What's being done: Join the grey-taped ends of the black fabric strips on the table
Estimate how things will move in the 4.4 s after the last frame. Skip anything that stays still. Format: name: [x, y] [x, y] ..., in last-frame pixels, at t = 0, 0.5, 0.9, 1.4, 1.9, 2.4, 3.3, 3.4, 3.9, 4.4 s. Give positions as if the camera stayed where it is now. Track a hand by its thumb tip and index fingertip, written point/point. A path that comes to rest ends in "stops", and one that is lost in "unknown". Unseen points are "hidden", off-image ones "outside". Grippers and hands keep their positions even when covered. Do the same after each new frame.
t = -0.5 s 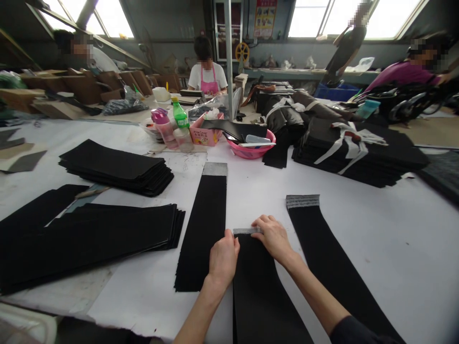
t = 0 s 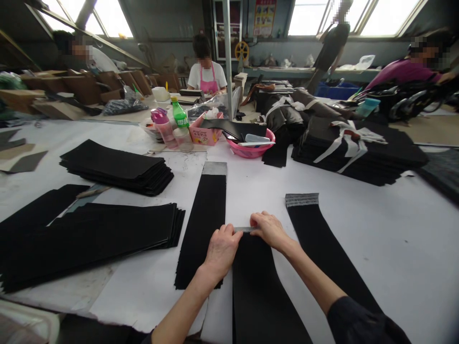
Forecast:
left hand: [237, 237]/[241, 236] [242, 231]/[246, 227] [243, 235]/[247, 231] [243, 237]/[250, 230] [244, 238]/[252, 229] [246, 239]/[257, 230] [233, 235]/[238, 233] stops
right hand: [253, 231]/[253, 227] [255, 230]/[250, 227] [258, 232]/[250, 232] [260, 231]/[251, 230] [267, 233]/[258, 231] [279, 233]/[267, 231] [256, 236]/[242, 230] [256, 235]/[242, 230] [257, 234]/[240, 229] [265, 235]/[251, 230]

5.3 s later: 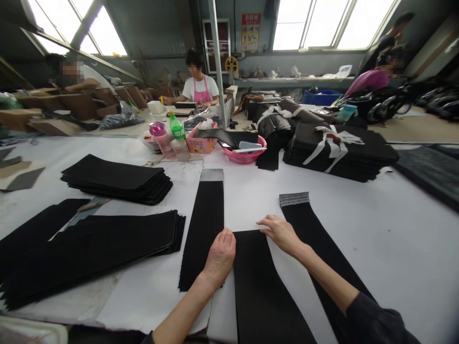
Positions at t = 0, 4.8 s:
right hand: [263, 229]/[258, 225] [291, 209]/[291, 203]

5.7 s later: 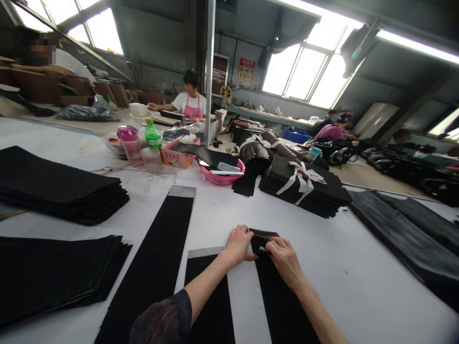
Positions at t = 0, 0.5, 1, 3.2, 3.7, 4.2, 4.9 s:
black fabric strip with grey-taped end: [281, 298] [295, 311] [357, 343] outside outside outside outside
left hand: [257, 259]/[254, 237] [260, 254]/[255, 239] [261, 251]/[254, 234] outside outside outside [182, 292]/[178, 292]
right hand: [271, 249]/[267, 253] [303, 273]/[295, 272] [408, 339]/[408, 330] unknown

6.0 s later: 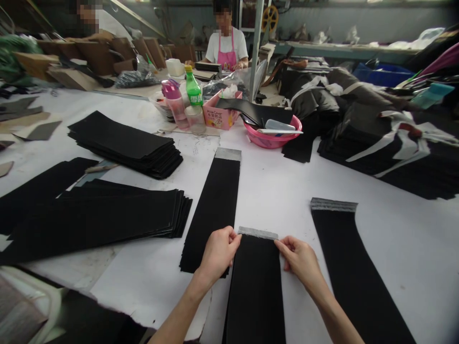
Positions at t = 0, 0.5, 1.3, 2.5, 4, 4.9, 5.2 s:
black fabric strip with grey-taped end: [255, 294] [256, 294] [258, 298] [273, 316] [269, 306] [272, 312] [271, 313]
left hand: [242, 234]/[236, 246] [242, 233]/[236, 245] [242, 244]/[239, 252] [245, 244]/[239, 250] [242, 237]/[237, 247] stops
right hand: [277, 241]/[281, 252] [277, 240]/[280, 252] [280, 251]/[282, 257] [293, 255]/[293, 262] [279, 240]/[283, 250] stops

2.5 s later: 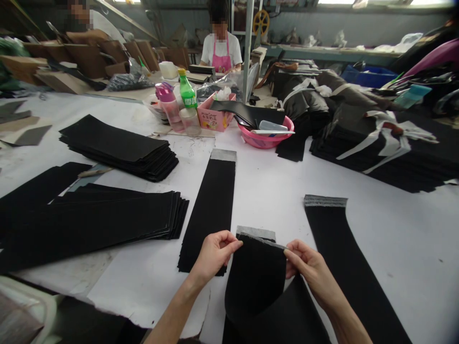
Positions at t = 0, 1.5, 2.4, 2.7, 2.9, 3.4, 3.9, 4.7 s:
left hand: [242, 241]/[236, 248] [239, 236]/[235, 245] [239, 236]/[234, 246] [239, 236]/[235, 246] [239, 236]/[234, 246] [238, 238]/[235, 242] [245, 247]/[255, 234] [238, 249]/[245, 237]
right hand: [287, 250]/[287, 257] [274, 236]/[279, 246] [274, 237]/[279, 245] [274, 238]/[279, 245] [275, 238]/[279, 245] [275, 238]/[285, 240] [274, 237]/[283, 240] [273, 252]/[264, 245]

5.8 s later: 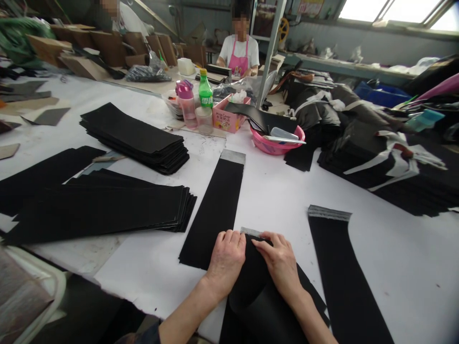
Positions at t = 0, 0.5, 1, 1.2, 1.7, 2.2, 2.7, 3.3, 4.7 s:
black fabric strip with grey-taped end: [260, 304] [263, 300] [265, 295] [265, 297] [265, 296] [268, 296] [270, 294] [270, 296] [266, 291]
left hand: [240, 245]/[244, 236] [242, 243]/[246, 240] [246, 234]/[252, 228] [247, 235]/[253, 232] [250, 240]/[257, 234] [251, 241]/[259, 234] [253, 243]/[263, 236] [252, 244]/[263, 236] [241, 237]/[248, 233]
right hand: [261, 246]/[254, 244] [262, 239]/[263, 235] [262, 238]/[261, 232] [262, 238]/[262, 237] [264, 240]/[260, 240] [266, 241]/[259, 240] [273, 242]/[264, 241] [287, 246]/[277, 245] [263, 241]/[249, 231]

